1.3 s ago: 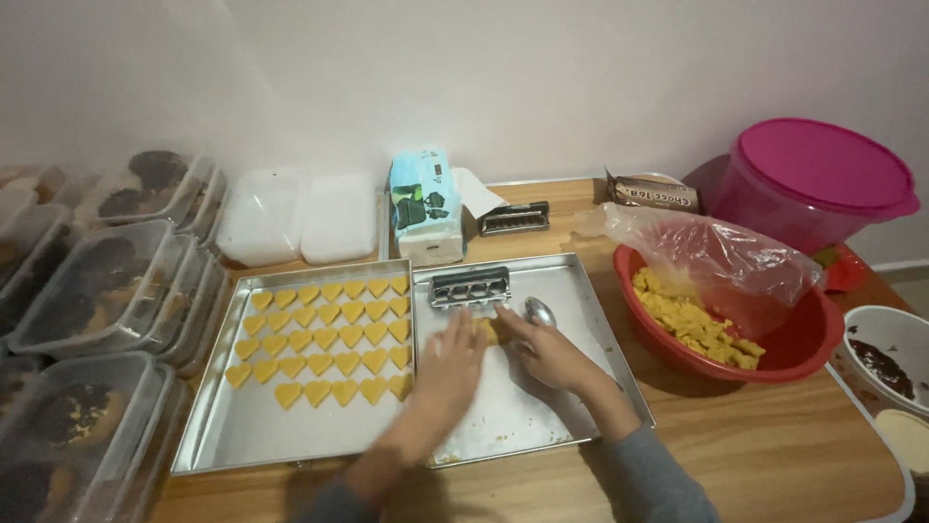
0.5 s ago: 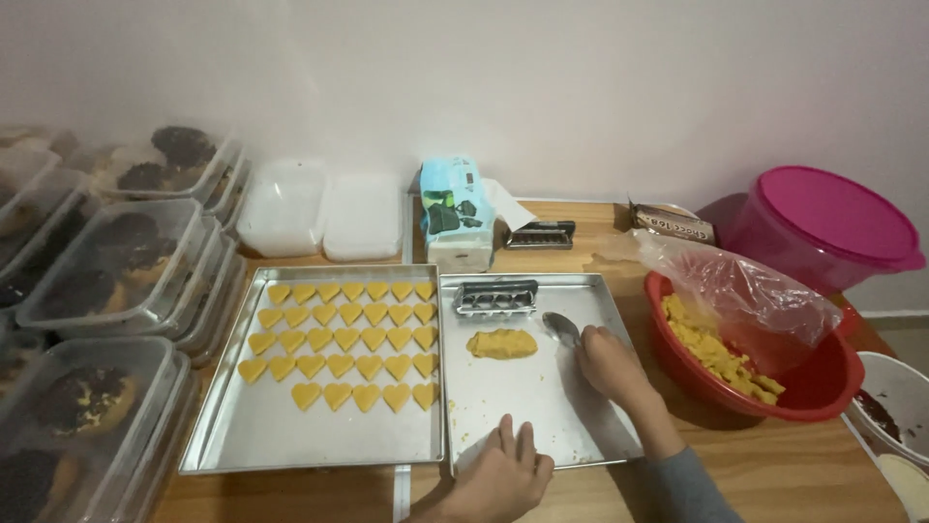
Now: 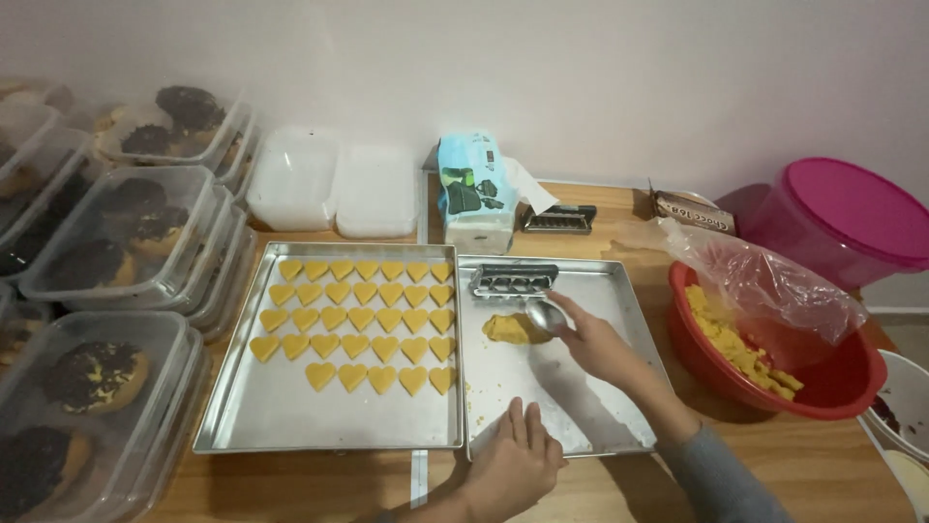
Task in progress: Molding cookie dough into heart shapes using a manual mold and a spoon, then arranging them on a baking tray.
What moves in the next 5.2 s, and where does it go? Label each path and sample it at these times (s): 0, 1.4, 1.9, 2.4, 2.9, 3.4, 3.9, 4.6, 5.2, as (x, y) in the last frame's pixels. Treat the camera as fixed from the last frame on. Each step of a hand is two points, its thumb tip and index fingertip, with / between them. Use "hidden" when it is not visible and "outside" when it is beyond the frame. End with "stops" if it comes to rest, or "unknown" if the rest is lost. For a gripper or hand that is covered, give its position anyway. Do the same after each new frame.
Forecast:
metal spoon: (556, 324) (550, 336) (560, 327) (552, 334) (550, 329) (558, 330) (564, 324) (543, 334) (532, 344)
left hand: (562, 459)/(541, 431) (543, 455)/(535, 446) stops
right hand: (558, 326)/(548, 299) (546, 347)/(529, 325) (550, 334)/(539, 326) (548, 352)/(534, 326) (545, 343)/(532, 321) (553, 334)/(543, 319) (554, 333)/(542, 313) (537, 342)/(527, 328) (532, 347)/(519, 344)

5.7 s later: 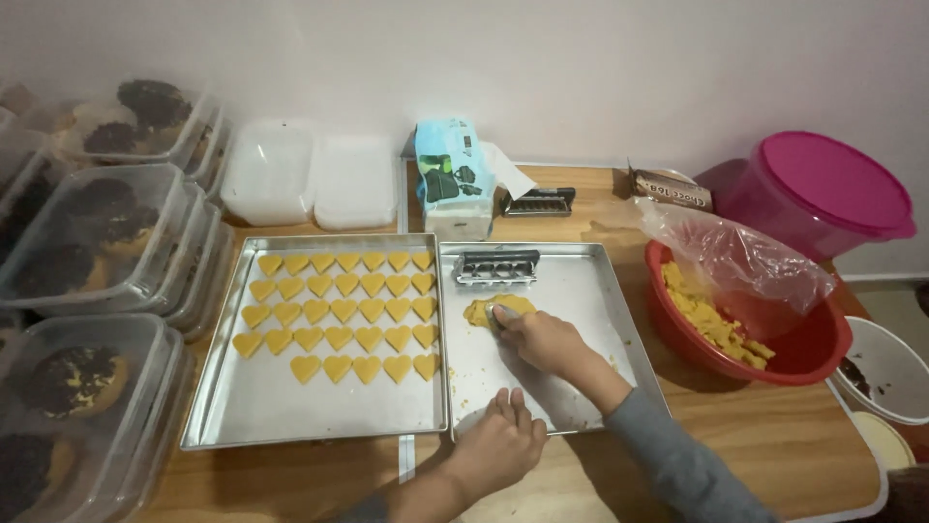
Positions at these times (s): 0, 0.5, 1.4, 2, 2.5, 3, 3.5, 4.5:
metal spoon: (504, 321) (515, 309) (506, 319) (513, 321) (526, 323) (539, 318) (526, 312) (503, 312)
right hand: (505, 334)/(494, 323) (513, 327)/(503, 311) (508, 333)/(496, 316) (517, 337)/(515, 335) (535, 340)/(520, 326) (544, 333)/(529, 311) (532, 322)/(520, 307) (505, 326)/(499, 314)

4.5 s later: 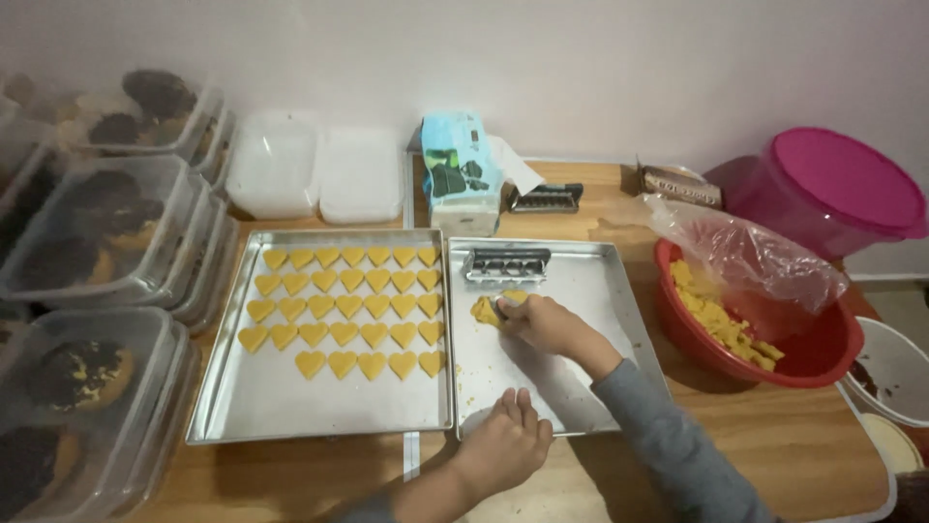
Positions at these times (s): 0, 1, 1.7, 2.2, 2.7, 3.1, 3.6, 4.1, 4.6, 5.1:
metal spoon: (508, 309) (507, 310) (510, 306) (495, 306) (500, 301) (505, 317) (515, 321) (518, 309) (533, 303) (541, 299)
right hand: (510, 324)/(503, 312) (510, 327)/(498, 309) (514, 317)/(500, 300) (497, 319)/(484, 300) (497, 310)/(492, 317) (511, 330)/(496, 312) (525, 337)/(507, 320) (517, 320)/(506, 308) (536, 312)/(526, 297) (539, 305)/(527, 294)

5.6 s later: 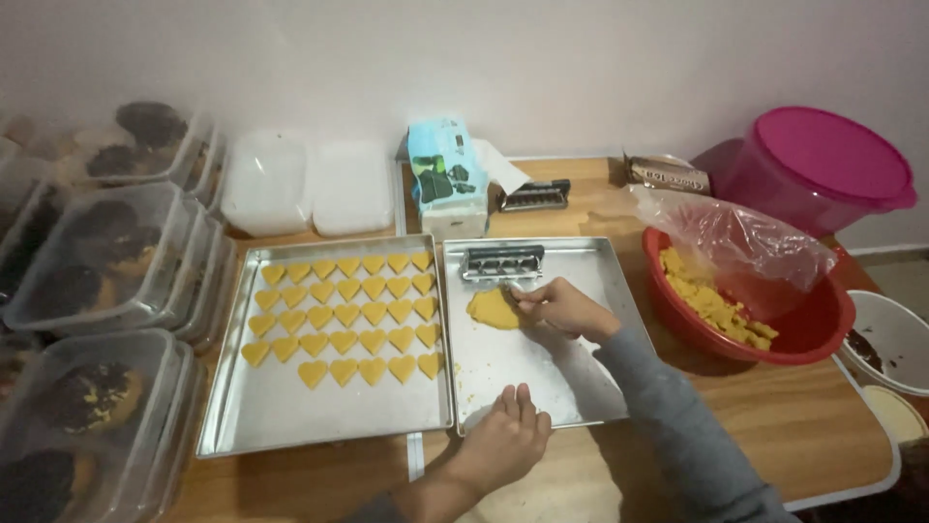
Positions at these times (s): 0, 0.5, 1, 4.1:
metal spoon: (520, 301) (513, 308) (516, 310) (554, 334)

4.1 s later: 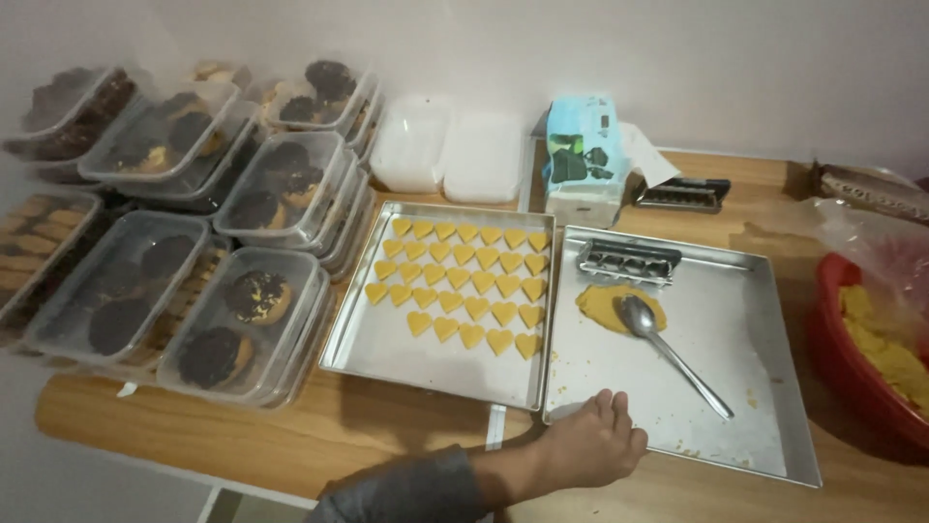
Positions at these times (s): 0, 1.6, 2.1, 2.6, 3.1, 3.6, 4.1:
metal spoon: (665, 350) (665, 350) (665, 350) (665, 350) (665, 350) (662, 335) (669, 327)
left hand: (624, 434)/(618, 429) (654, 471)/(625, 425) (652, 470)/(625, 423) (653, 471)/(626, 423) (626, 437)/(628, 424) (650, 443)/(630, 416) (648, 452)/(615, 418)

